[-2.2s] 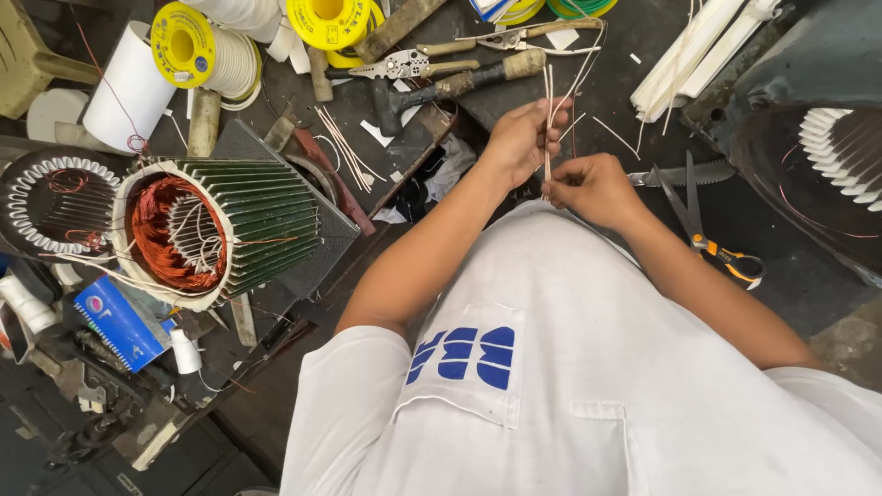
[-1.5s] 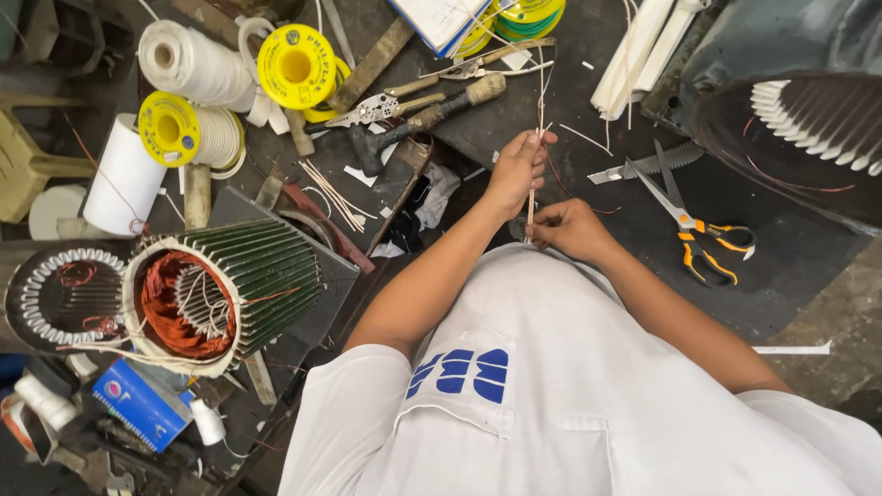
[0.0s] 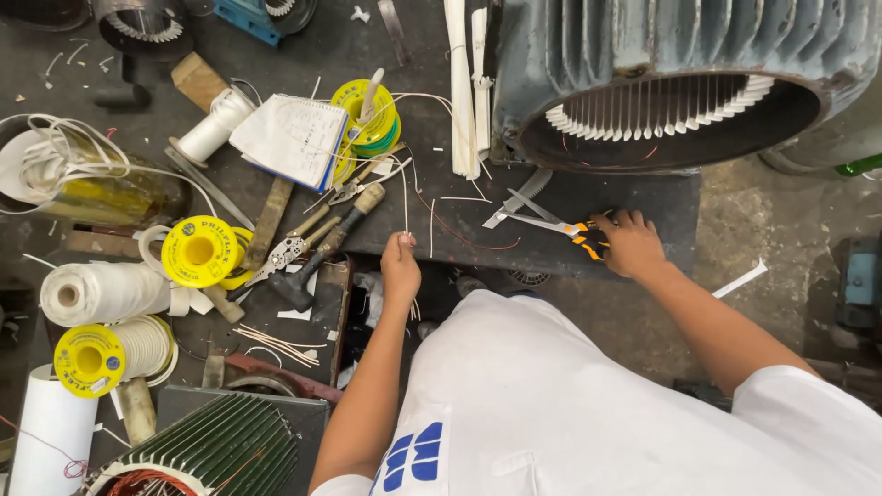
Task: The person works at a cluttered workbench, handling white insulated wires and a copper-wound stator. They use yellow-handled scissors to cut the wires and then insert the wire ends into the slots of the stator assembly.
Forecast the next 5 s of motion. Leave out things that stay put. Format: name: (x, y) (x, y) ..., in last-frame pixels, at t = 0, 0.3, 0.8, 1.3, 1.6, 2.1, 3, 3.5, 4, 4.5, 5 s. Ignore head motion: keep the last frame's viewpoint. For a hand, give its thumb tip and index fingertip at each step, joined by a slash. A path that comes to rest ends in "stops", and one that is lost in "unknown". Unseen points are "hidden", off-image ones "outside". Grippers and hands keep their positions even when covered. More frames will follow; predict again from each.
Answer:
yellow and black handled scissors: (573, 231) (572, 238) (543, 234) (477, 241) (460, 247) (448, 239) (497, 220) (483, 227) (421, 225) stops
short white sleeve piece: (412, 282) (411, 279) (405, 276) hidden hidden hidden (328, 352) (308, 373) (326, 353) (352, 326) (360, 311)
bunch of cut white sleeves: (280, 344) (280, 344) (280, 344) (280, 344) (280, 344) (280, 344) (280, 344) (259, 326) (261, 326) (309, 291) (322, 267)
left hand: (400, 238)/(413, 246) (403, 233)/(415, 242) (395, 230)/(407, 239) (392, 230)/(406, 236) (390, 234)/(407, 239) (397, 240)/(413, 245) (286, 328)/(285, 330) (267, 347)/(269, 345) (273, 338)/(274, 341) (317, 298)/(320, 291) (322, 281)/(329, 275)
right hand: (607, 253)/(597, 219) (600, 262)/(592, 226) (549, 264)/(544, 239) (487, 261)/(484, 256) (472, 263)/(466, 259) (460, 262)/(448, 247) (525, 232)/(505, 204) (498, 243)/(504, 235) (420, 262)/(419, 258) (303, 292)/(302, 292) (315, 260)/(317, 263)

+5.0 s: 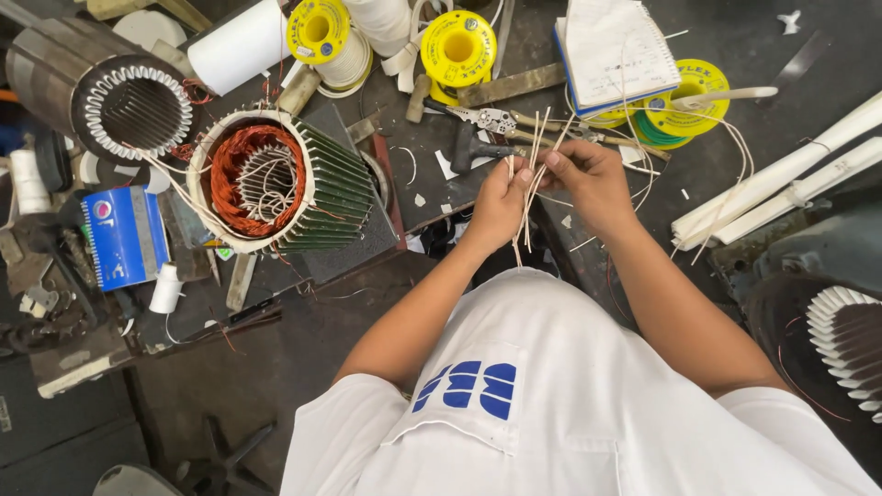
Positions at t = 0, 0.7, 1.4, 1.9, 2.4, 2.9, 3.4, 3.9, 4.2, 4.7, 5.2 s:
short white sleeve piece: (517, 220) (523, 223) (508, 218) (515, 225) (515, 216) (478, 213) (398, 158) (391, 160) (465, 186) (538, 203) (541, 246)
bunch of cut white sleeves: (540, 163) (550, 169) (549, 196) (565, 167) (566, 164) (516, 177) (432, 170) (420, 157) (411, 164) stops
left hand: (525, 170)/(533, 172) (533, 168)/(541, 172) (521, 156)/(539, 126) (526, 199)/(536, 139) (527, 203)/(539, 125) (483, 163)/(486, 147) (397, 140)/(389, 128) (398, 161)/(384, 145) (451, 163)/(466, 167) (543, 172)/(553, 176) (549, 221)/(553, 222)
right hand: (548, 152)/(543, 155) (549, 150)/(548, 149) (538, 182)/(531, 184) (519, 186)/(530, 159) (527, 166)/(529, 155) (512, 173)/(491, 155) (419, 156)/(416, 153) (416, 133)/(416, 131) (469, 192)/(464, 188) (620, 257)/(624, 254) (640, 212)/(641, 212)

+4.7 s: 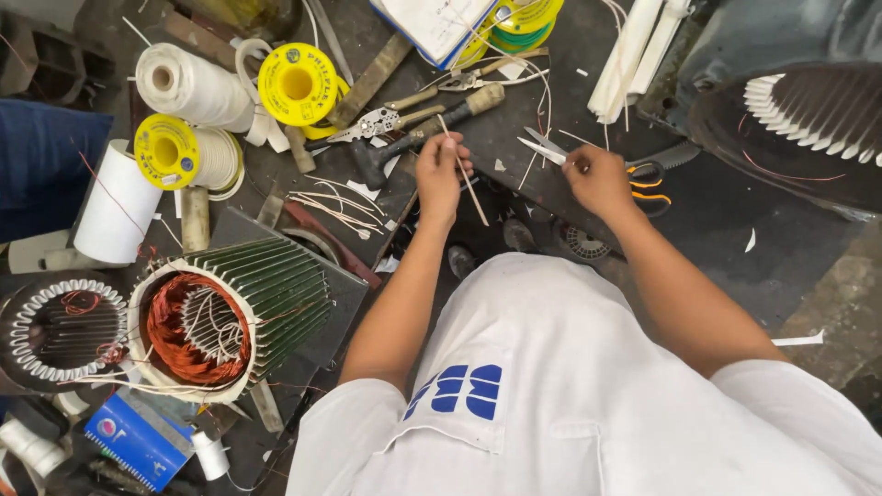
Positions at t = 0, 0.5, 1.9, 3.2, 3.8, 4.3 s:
long white insulating sleeve strand: (546, 110) (545, 96) (512, 133) (489, 147) (495, 140) (488, 134)
short white sleeve piece: (463, 171) (490, 207) (526, 170) (504, 174) stops
left hand: (448, 141)/(460, 139) (482, 181)/(486, 179) (519, 141)/(521, 131) (490, 133)/(497, 126) (495, 133)/(499, 117) (487, 126)/(498, 112)
right hand: (566, 166)/(567, 161) (557, 115)/(558, 114) (523, 168)/(522, 163) (512, 202)/(509, 194) (514, 202)/(514, 196) (513, 211)/(512, 206)

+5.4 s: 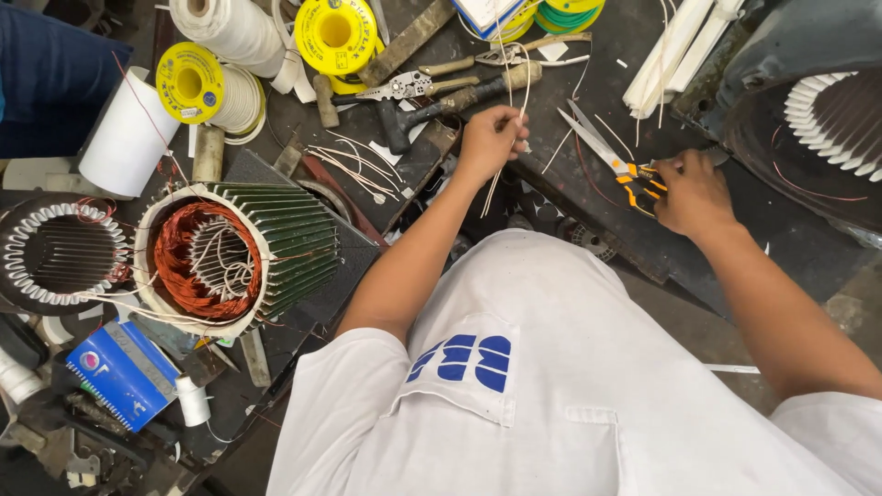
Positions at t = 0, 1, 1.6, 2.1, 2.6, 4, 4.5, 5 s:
yellow and black handled scissors: (624, 171) (600, 168) (557, 155) (570, 151) (624, 177) (543, 243) stops
long white insulating sleeve strand: (525, 90) (514, 92) (510, 93) (505, 71) (505, 71) (505, 71) (505, 71) hidden
short white sleeve piece: (499, 168) (477, 195) (470, 192) (476, 189) (418, 187) hidden hidden hidden
left hand: (517, 120)/(527, 119) (499, 142)/(507, 138) (492, 144)/(498, 136) (494, 145)/(503, 139) (397, 158)/(405, 154) (435, 301)/(429, 295) (413, 317)/(410, 307) (347, 354)/(352, 345)
right hand: (664, 202)/(657, 164) (618, 194)/(604, 177) (570, 177)/(562, 160) (578, 179)/(577, 157) (646, 186)/(641, 180) (412, 173)/(408, 168) (374, 165)/(374, 154) (372, 166)/(378, 165)

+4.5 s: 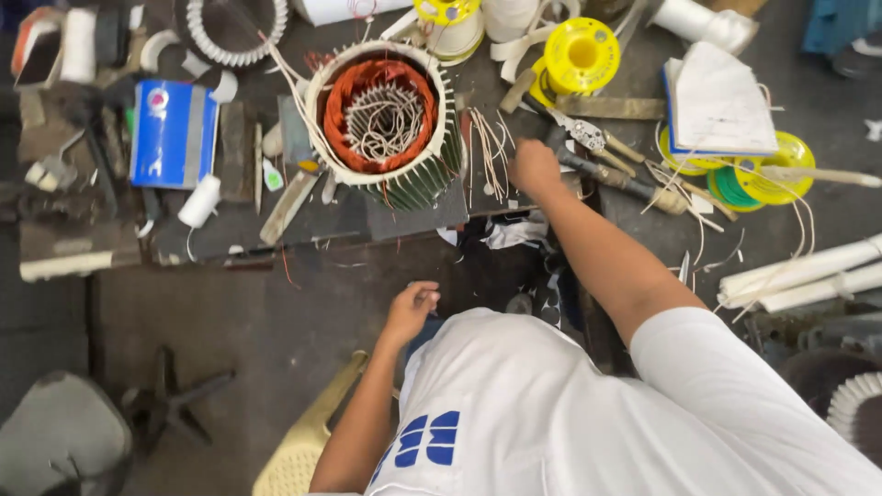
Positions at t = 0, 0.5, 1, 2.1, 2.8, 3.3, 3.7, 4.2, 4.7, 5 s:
single white sleeve piece: hidden hidden hidden hidden (518, 129) (591, 181) (584, 167) (561, 209) (463, 215) (401, 236)
thin copper lead wire: hidden hidden hidden (255, 220) (268, 267) (258, 262) (253, 254) (247, 261) (289, 180) (312, 173)
left hand: (435, 295)/(437, 287) (357, 278)/(364, 274) (311, 277)/(328, 267) (232, 244)/(260, 257) (263, 239)/(270, 256) (251, 218)/(273, 218) (242, 234)/(263, 229) (243, 240)/(256, 221) (274, 174)/(293, 165) (312, 185)/(324, 171)
right hand: (514, 164)/(519, 156) (513, 163)/(514, 166) (510, 156)/(521, 159) (477, 155)/(478, 152) (525, 156)/(525, 148) (580, 196)/(587, 192) (558, 212)/(565, 185) (527, 225)/(530, 217) (380, 205)/(383, 192) (330, 181)/(342, 174)

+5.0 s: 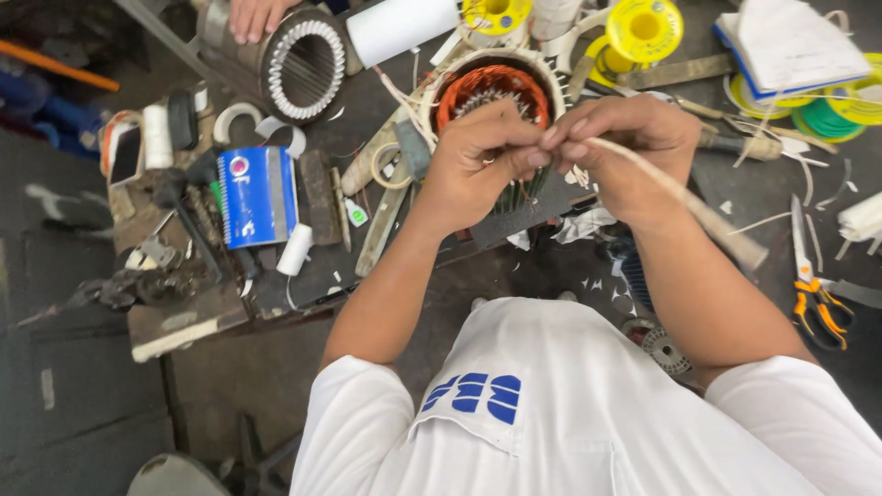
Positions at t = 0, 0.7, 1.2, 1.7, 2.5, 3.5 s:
single white sleeve piece: (655, 176) (761, 46) (735, 88) (718, 89) (676, 72) (521, 111)
thin copper lead wire: (540, 145) (575, 117) (584, 119) (585, 116) (561, 118) (457, 151)
left hand: (542, 156)/(553, 139) (562, 131)/(578, 116) (574, 132)/(585, 114) (570, 131)/(580, 116) (515, 142)/(527, 108) (473, 154)/(462, 135)
right hand: (563, 147)/(575, 137) (708, 64)/(729, 46) (646, 82)/(713, 63) (631, 83)/(697, 65) (579, 88)/(610, 79) (457, 148)/(461, 145)

